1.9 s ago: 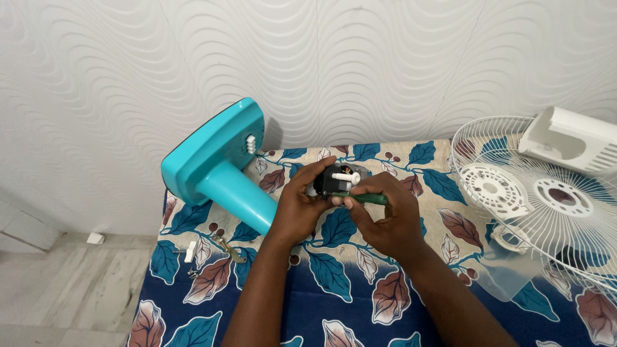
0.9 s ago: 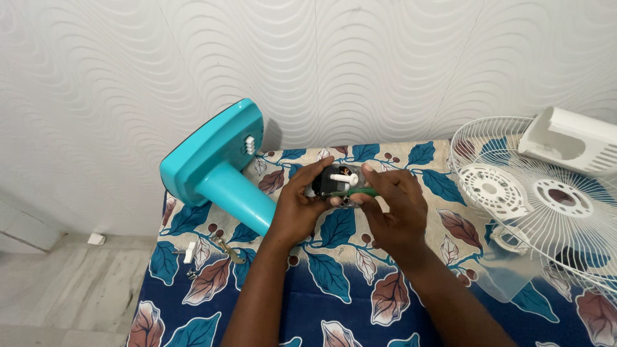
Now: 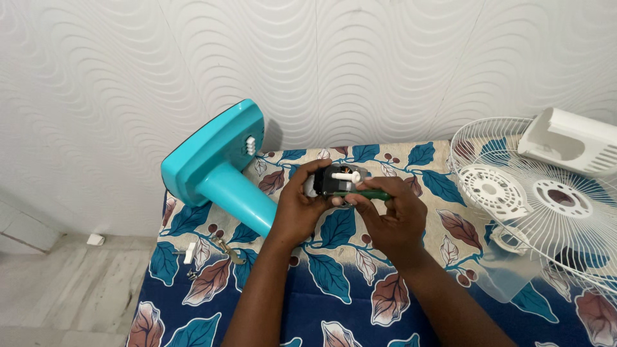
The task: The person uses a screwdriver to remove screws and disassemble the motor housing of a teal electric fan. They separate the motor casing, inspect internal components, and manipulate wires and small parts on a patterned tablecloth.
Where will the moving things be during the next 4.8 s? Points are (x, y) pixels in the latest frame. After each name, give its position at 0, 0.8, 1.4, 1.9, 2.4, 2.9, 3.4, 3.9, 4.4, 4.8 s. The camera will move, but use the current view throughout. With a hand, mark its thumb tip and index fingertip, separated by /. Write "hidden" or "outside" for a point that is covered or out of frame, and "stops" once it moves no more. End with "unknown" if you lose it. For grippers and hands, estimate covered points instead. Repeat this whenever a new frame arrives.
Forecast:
left hand: (342, 200)/(331, 161) (343, 202)/(333, 157) (341, 202)/(334, 158) (342, 202)/(334, 158) (342, 200)/(333, 159) (342, 199)/(332, 161) (336, 193)/(319, 160) stops
right hand: (353, 200)/(368, 182) (357, 194)/(381, 164) (351, 199)/(370, 174) (354, 199)/(373, 177) (357, 200)/(369, 178) (355, 197)/(372, 176) (360, 193)/(364, 181) (352, 194)/(370, 172) (352, 191)/(364, 174) (352, 195)/(363, 173)

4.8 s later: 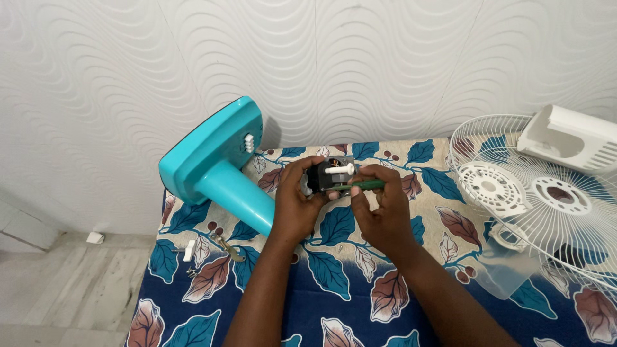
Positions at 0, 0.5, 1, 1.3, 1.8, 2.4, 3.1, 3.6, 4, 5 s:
left hand: (337, 195)/(322, 160) (339, 194)/(322, 159) (339, 195)/(322, 159) (338, 196)/(322, 159) (338, 196)/(322, 160) (339, 194)/(322, 155) (328, 196)/(320, 149) (326, 196)/(323, 149) (327, 196)/(323, 148) (326, 185)/(313, 145)
right hand: (352, 191)/(363, 170) (353, 189)/(364, 173) (355, 186)/(363, 174) (354, 191)/(360, 175) (361, 186)/(369, 173) (359, 195)/(361, 177) (356, 185)/(363, 174) (360, 182)/(369, 170) (358, 185)/(366, 172) (351, 193)/(360, 183)

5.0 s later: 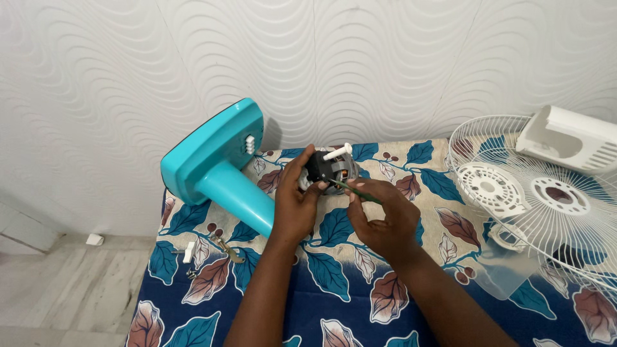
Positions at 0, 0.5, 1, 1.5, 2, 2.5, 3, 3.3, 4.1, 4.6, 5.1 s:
green-handled screwdriver: (358, 192) (344, 205) (342, 218) (355, 209) (369, 191) (376, 182) (379, 180) (375, 179) (378, 177) stops
left hand: (325, 186)/(312, 146) (322, 184)/(306, 143) (321, 181)/(305, 142) (319, 182)/(305, 145) (325, 182)/(311, 154) (330, 188)/(319, 159) (330, 193)/(323, 162) (329, 192)/(322, 160) (331, 192)/(323, 161) (329, 187)/(322, 156) (327, 185)/(323, 155)
right hand: (350, 194)/(359, 183) (336, 208)/(338, 200) (323, 219)/(319, 204) (332, 227)/(336, 197) (356, 192)/(356, 183) (364, 182)/(362, 175) (366, 180)/(365, 175) (362, 184)/(370, 165) (365, 180)/(390, 150) (371, 178)/(394, 147) (370, 177)/(394, 148)

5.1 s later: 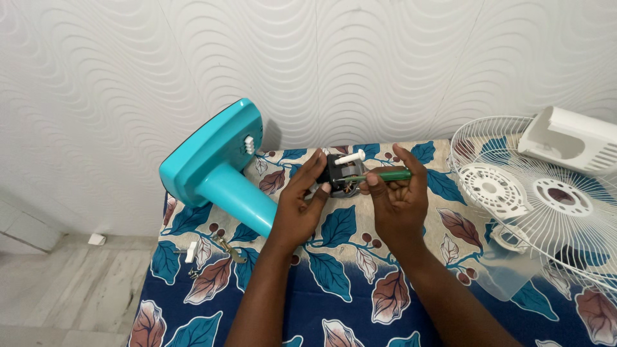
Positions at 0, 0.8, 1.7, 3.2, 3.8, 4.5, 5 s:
right hand: (371, 178)/(395, 148) (368, 180)/(389, 153) (372, 180)/(397, 150) (381, 173)/(405, 140) (386, 172)/(406, 142) stops

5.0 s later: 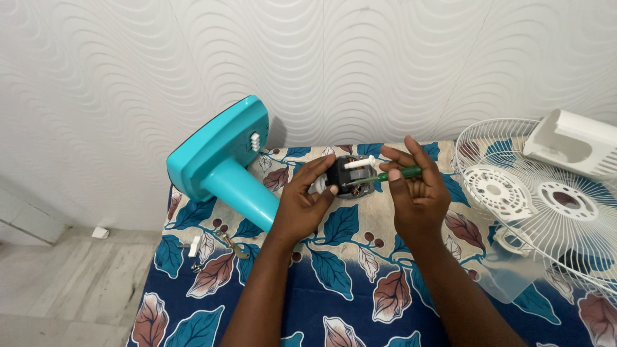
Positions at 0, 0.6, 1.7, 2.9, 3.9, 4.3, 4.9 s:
right hand: (393, 172)/(409, 140) (381, 179)/(409, 140) (385, 175)/(405, 145) (381, 177)/(407, 143) (376, 182)/(400, 150) (389, 185)/(390, 173) (344, 193)/(348, 187)

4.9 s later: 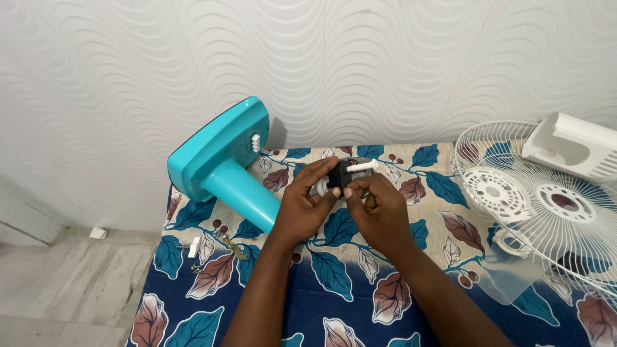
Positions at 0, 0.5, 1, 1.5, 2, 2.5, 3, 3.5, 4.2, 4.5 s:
right hand: (345, 194)/(349, 188) (346, 195)/(349, 186) (347, 198)/(351, 185) (348, 195)/(350, 186) (352, 190)/(355, 185) (351, 190)/(355, 184) (353, 196)/(351, 187) (354, 186)/(363, 180) (356, 186)/(362, 183) (347, 197)/(355, 186)

